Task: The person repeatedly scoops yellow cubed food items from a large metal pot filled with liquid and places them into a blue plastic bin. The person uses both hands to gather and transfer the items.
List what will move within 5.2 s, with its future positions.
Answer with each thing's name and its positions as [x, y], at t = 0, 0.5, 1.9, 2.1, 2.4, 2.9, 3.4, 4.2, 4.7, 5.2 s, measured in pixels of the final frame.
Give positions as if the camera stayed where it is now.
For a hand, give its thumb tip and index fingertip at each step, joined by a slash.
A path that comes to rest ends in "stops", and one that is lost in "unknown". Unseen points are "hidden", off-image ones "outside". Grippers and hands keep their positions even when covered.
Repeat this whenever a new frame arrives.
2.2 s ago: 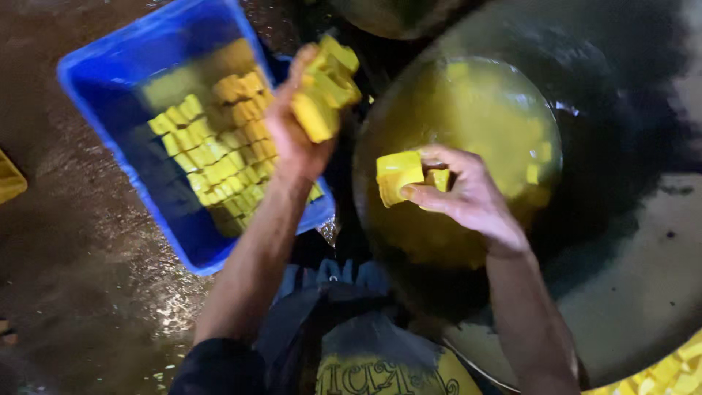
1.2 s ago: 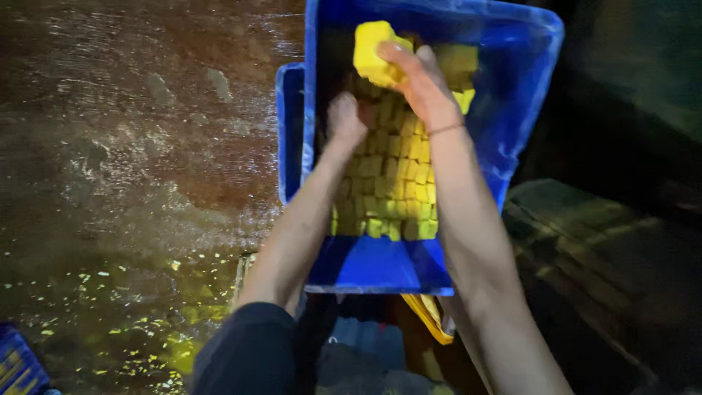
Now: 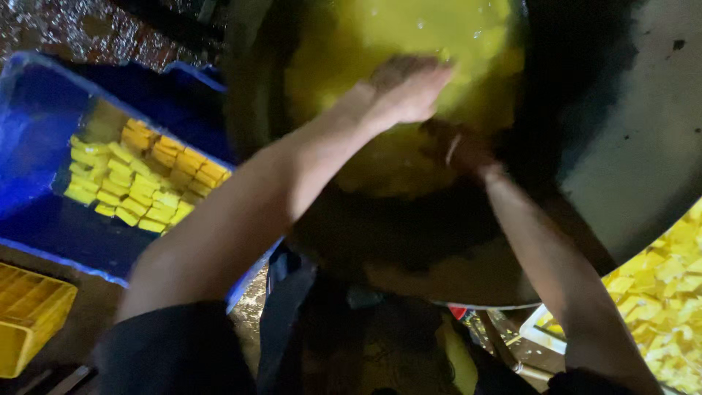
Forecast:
stack of yellow tofu cubes: hidden hidden [414, 76] [396, 66] outside [307, 43] [214, 107] [120, 145] hidden hidden
small handful of yellow tofu cubes: hidden hidden hidden hidden hidden hidden [265, 174] [91, 132] [122, 116] hidden
left hand: [442, 85]/[434, 66] [370, 142]/[364, 134] [420, 80]/[409, 46] [425, 59]/[397, 27] outside unknown
right hand: [421, 135]/[422, 115] [376, 182]/[375, 161] [407, 72]/[415, 42] [410, 48]/[413, 20] [387, 82]/[387, 66] [387, 137]/[388, 122] [282, 188]/[265, 147] [86, 146]/[81, 118] [143, 151]/[140, 124] [442, 179]/[451, 129]

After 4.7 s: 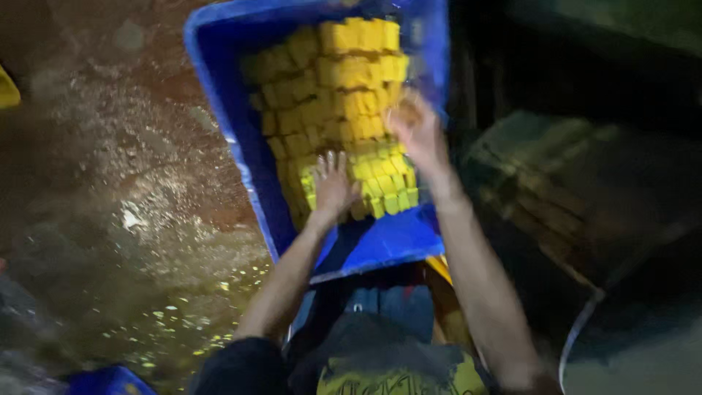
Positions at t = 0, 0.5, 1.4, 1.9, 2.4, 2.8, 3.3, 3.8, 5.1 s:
stack of yellow tofu cubes: hidden hidden [491, 239] [531, 226] [523, 217] [535, 214] [572, 203] outside [388, 195]
left hand: [362, 176]/[338, 140] [671, 284]/[671, 264] [490, 239]/[489, 225] [537, 228]/[531, 216] [544, 198]/[540, 198] [548, 192]/[554, 194] [580, 179]/[593, 180] outside [380, 175]/[391, 175]
right hand: [376, 107]/[388, 84] [637, 333]/[652, 303] [538, 233]/[534, 234] [561, 215]/[566, 217] [522, 223]/[522, 215] [532, 221]/[553, 215] [549, 240]/[559, 234] [569, 245]/[566, 230] [369, 199]/[388, 175]

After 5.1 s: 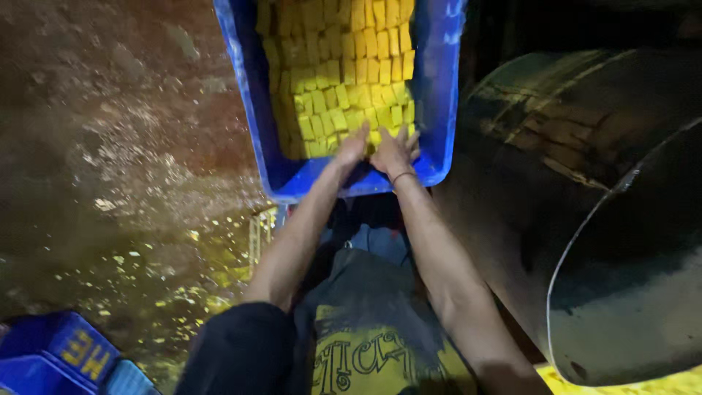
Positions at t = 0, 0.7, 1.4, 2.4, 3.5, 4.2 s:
stack of yellow tofu cubes: hidden hidden hidden [508, 168] [603, 133] [639, 41]
left hand: [374, 104]/[384, 113] [660, 240]/[666, 212] [481, 232]/[473, 220] [558, 149]/[556, 154] [640, 119]/[644, 112] outside
right hand: [359, 133]/[381, 110] [586, 227]/[590, 215] [490, 222]/[496, 216] [528, 178]/[521, 173] [556, 139]/[566, 139] [571, 176]/[574, 153]

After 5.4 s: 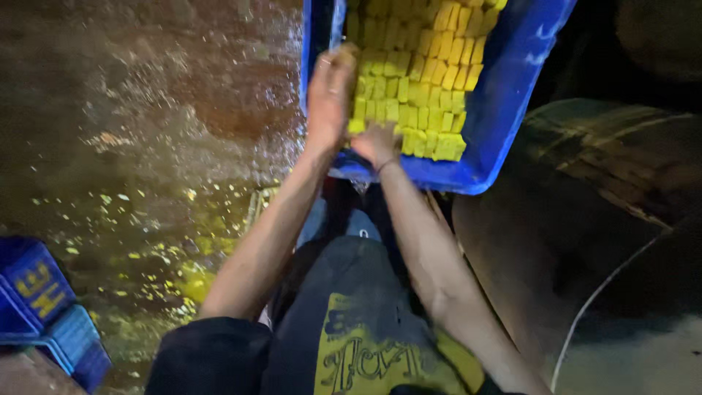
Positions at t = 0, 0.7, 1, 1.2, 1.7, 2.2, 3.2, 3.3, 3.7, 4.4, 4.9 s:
stack of yellow tofu cubes: hidden hidden hidden hidden [545, 223] [576, 205] [616, 163] [626, 164] outside [582, 159] [356, 130]
small handful of yellow tofu cubes: hidden hidden hidden hidden hidden hidden hidden hidden hidden [604, 202] [412, 140]
left hand: [350, 63]/[352, 51] [674, 198]/outside [519, 197]/[534, 186] [483, 187]/[494, 175] [553, 223]/[553, 210] [584, 199]/[581, 187] [603, 129]/[606, 136] [614, 124]/[619, 132] outside [545, 129]/[574, 109] [390, 83]/[439, 108]
right hand: [339, 123]/[368, 98] [662, 302]/[674, 280] [481, 225]/[482, 221] [451, 222]/[449, 222] [534, 211]/[537, 214] [521, 210]/[528, 206] [553, 168]/[574, 157] [565, 176]/[580, 165] [487, 195]/[489, 191] [563, 197]/[602, 175] [411, 142]/[405, 117]

